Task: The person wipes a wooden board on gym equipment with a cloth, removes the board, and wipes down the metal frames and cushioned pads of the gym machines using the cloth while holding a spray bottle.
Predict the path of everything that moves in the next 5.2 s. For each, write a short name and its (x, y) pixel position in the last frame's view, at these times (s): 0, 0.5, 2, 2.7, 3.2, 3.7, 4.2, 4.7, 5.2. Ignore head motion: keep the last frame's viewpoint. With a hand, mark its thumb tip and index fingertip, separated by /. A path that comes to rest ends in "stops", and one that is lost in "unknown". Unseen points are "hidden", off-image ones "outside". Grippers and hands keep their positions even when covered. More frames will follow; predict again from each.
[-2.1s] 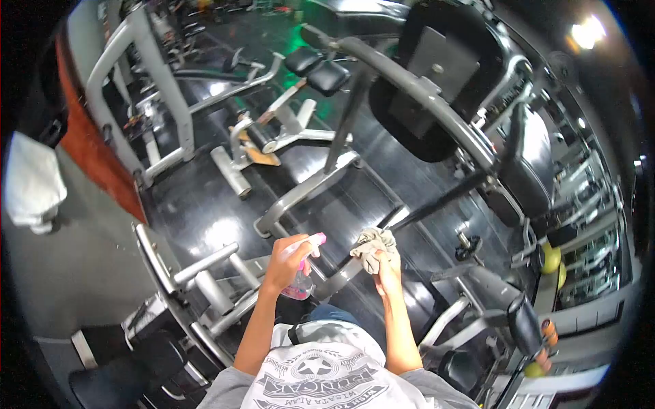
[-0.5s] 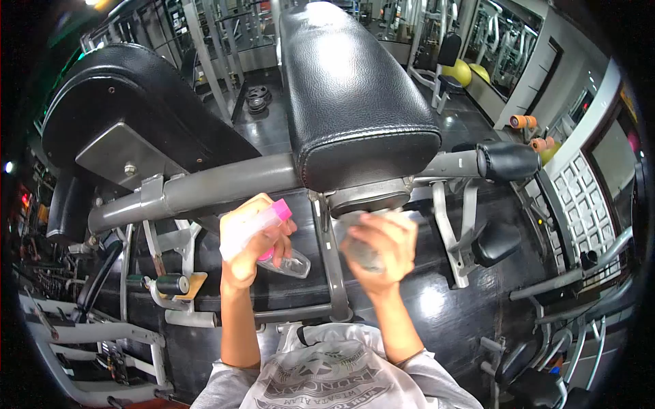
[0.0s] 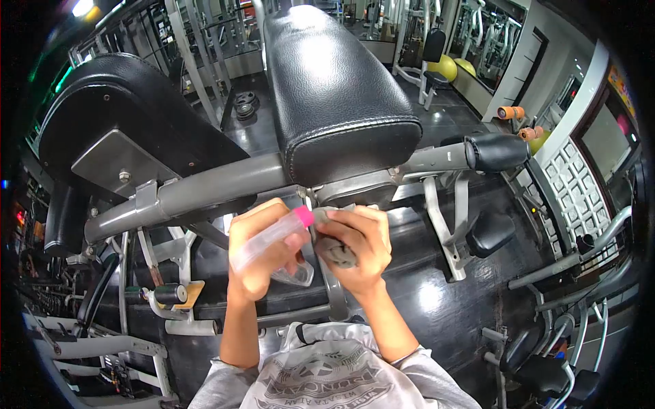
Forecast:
clear spray bottle with pink nozzle: (280, 254) (323, 215) (248, 282) (240, 287) (232, 265) (211, 230) (179, 217) (144, 220) (138, 236)
crumpled grey cloth: (336, 241) (441, 222) (378, 185) (339, 203) (420, 205) (346, 228) (246, 170) (200, 190) (231, 213)
left hand: (299, 234)/(299, 235) (358, 196)/(345, 202) (241, 259)/(265, 241) (241, 265)/(264, 258) (237, 240)/(250, 243) (217, 225)/(228, 225) (193, 210)/(192, 205) (151, 219)/(160, 208) (134, 224)/(167, 218)
right hand: (325, 237)/(329, 221) (416, 211)/(440, 205) (367, 183)/(368, 164) (339, 204)/(329, 187) (397, 199)/(411, 186) (332, 226)/(331, 209) (257, 187)/(242, 150) (210, 202)/(195, 173) (232, 218)/(216, 191)

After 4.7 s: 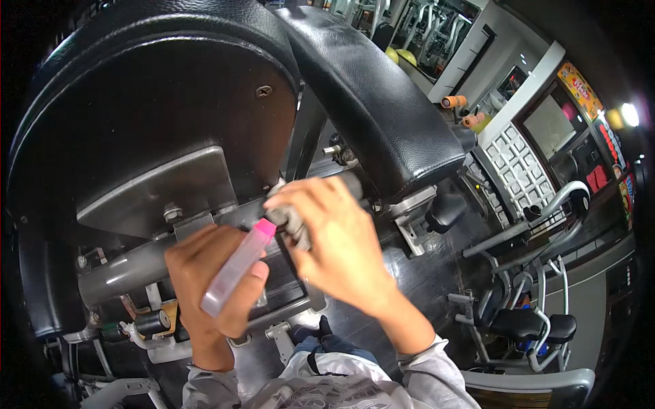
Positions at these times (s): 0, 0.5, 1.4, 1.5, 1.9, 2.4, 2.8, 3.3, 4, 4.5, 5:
clear spray bottle with pink nozzle: (238, 271) (220, 291) (216, 294) (215, 295) (176, 315) (158, 306) (152, 309) (148, 309) (144, 311) (130, 314) (91, 341)
crumpled grey cloth: (290, 219) (308, 236) (276, 241) (277, 244) (305, 229) (338, 246) (219, 251) (234, 254) (227, 259) (298, 220) (234, 258)
left hand: (264, 269)/(252, 250) (234, 283)/(243, 257) (212, 276)/(233, 250) (211, 278)/(232, 249) (156, 287)/(180, 269) (144, 284)/(165, 265) (135, 288)/(158, 268) (132, 290)/(154, 270) (124, 292)/(148, 271) (102, 294)/(118, 260) (54, 312)/(74, 292)
right hand: (301, 230)/(283, 200) (299, 239)/(298, 216) (291, 220)/(285, 207) (289, 223)/(284, 209) (320, 209)/(315, 202) (314, 235)/(328, 220) (220, 254)/(213, 237) (231, 257)/(219, 242) (223, 263)/(208, 249) (282, 222)/(279, 187) (207, 243)/(198, 237)

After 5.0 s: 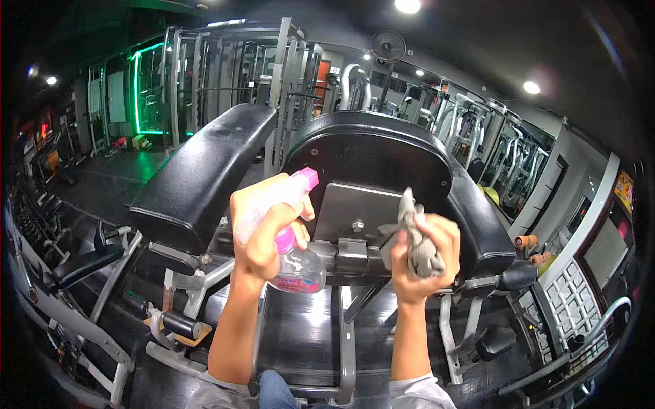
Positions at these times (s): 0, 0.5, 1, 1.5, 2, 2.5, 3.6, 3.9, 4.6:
clear spray bottle with pink nozzle: (287, 239) (250, 271) (255, 273) (273, 275) (288, 278) (331, 271) (309, 285) (272, 286) (251, 264)
crumpled grey cloth: (418, 237) (285, 179) (396, 175) (412, 191) (404, 216) (450, 214) (373, 229) (410, 227) (352, 222)
left hand: (291, 201)/(310, 208) (249, 243)/(273, 237) (256, 244)/(279, 242) (275, 247)/(294, 239) (294, 249)/(313, 247) (345, 235)/(358, 236) (313, 252)/(331, 250) (272, 251)/(294, 250) (251, 239)/(271, 243)
right hand: (400, 233)/(415, 218) (287, 187)/(278, 157) (377, 171)/(384, 141) (403, 184)/(408, 159) (398, 222)/(400, 201) (440, 209)/(452, 195) (370, 235)/(369, 216) (405, 223)/(412, 208) (351, 220)/(343, 199)

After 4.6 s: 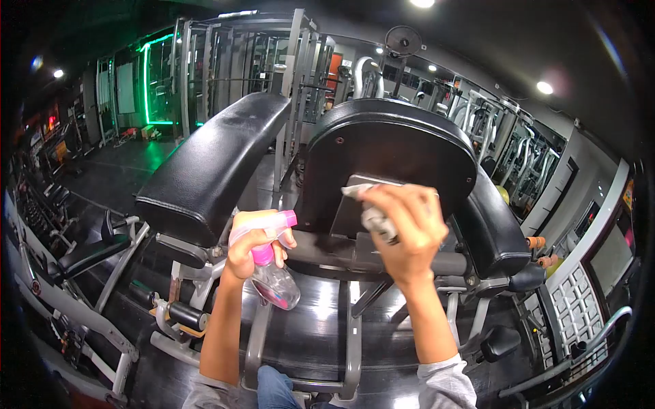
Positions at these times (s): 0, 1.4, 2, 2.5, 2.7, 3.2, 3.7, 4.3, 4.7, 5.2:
clear spray bottle with pink nozzle: (265, 259) (252, 266) (260, 264) (270, 267) (270, 268) (272, 268) (266, 273) (213, 301) (196, 306) (187, 317)
crumpled grey cloth: (375, 217) (320, 231) (390, 249) (424, 232) (414, 249) (388, 250) (380, 255) (279, 238) (308, 245) (284, 262)
left hand: (267, 232)/(287, 236) (249, 246)/(273, 246) (265, 247)/(279, 248) (277, 244)/(286, 243) (275, 246)/(286, 243) (275, 247)/(288, 244) (273, 251)/(286, 250) (209, 279)/(228, 273) (190, 284)/(209, 280) (180, 297)/(201, 291)
right hand: (373, 214)/(367, 192) (326, 241)/(307, 228) (387, 251)/(387, 231) (417, 233)/(421, 214) (408, 255)/(411, 240) (382, 256)/(391, 240) (381, 267)/(382, 250) (272, 262)/(268, 234) (301, 261)/(300, 238) (284, 285)/(269, 261)

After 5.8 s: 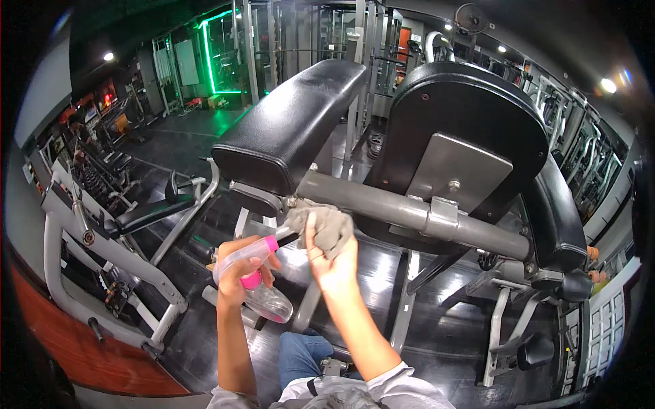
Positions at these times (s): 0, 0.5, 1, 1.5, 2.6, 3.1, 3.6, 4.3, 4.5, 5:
clear spray bottle with pink nozzle: (254, 281) (293, 281) (330, 284) (400, 287) (381, 298) (384, 295) (383, 296) (376, 298) (372, 296) (360, 293)
crumpled grey cloth: (324, 228) (390, 240) (440, 264) (449, 302) (424, 256) (442, 257) (461, 257) (470, 265) (441, 263) (430, 257)
left hand: (253, 259)/(272, 255) (298, 259)/(312, 263) (341, 261)/(350, 267) (415, 267)/(413, 273) (392, 278)/(395, 280) (394, 277)/(397, 278) (393, 281)/(396, 280) (385, 282)/(389, 279) (381, 280)/(387, 278) (367, 276)/(374, 277)
right hand: (343, 214)/(335, 207) (414, 231)/(405, 220) (461, 261)/(456, 246) (465, 302)/(461, 282) (418, 257)/(430, 244) (436, 255)/(448, 245) (452, 248)/(468, 244) (459, 255)/(475, 252) (435, 253)/(450, 253) (420, 249)/(438, 244)

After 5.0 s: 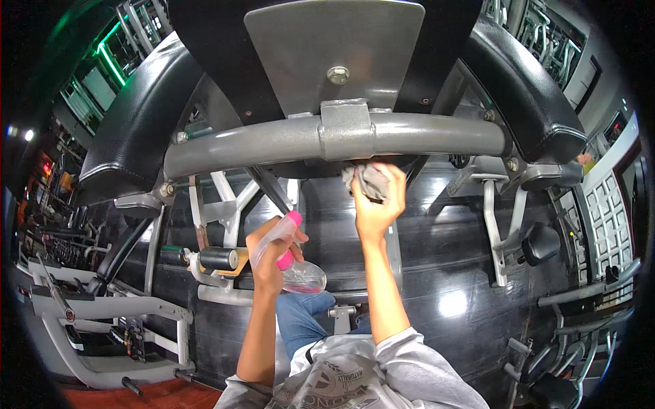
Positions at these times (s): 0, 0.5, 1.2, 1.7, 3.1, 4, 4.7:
clear spray bottle with pink nozzle: (287, 260) (277, 261) (266, 260) (253, 262) (240, 261) (244, 263) (220, 294)
crumpled grey cloth: (368, 181) (343, 192) (322, 189) (307, 190) (268, 183) (300, 188) (329, 216)
left hand: (284, 238)/(300, 234) (273, 240)/(289, 234) (261, 240)/(277, 233) (243, 242)/(264, 235) (230, 242)/(250, 237) (235, 244)/(255, 240) (205, 275)/(224, 260)
right hand: (353, 176)/(373, 163) (332, 196)/(340, 179) (316, 195)/(317, 174) (302, 192)/(303, 174) (270, 177)/(263, 158) (296, 186)/(291, 174) (326, 212)/(333, 194)

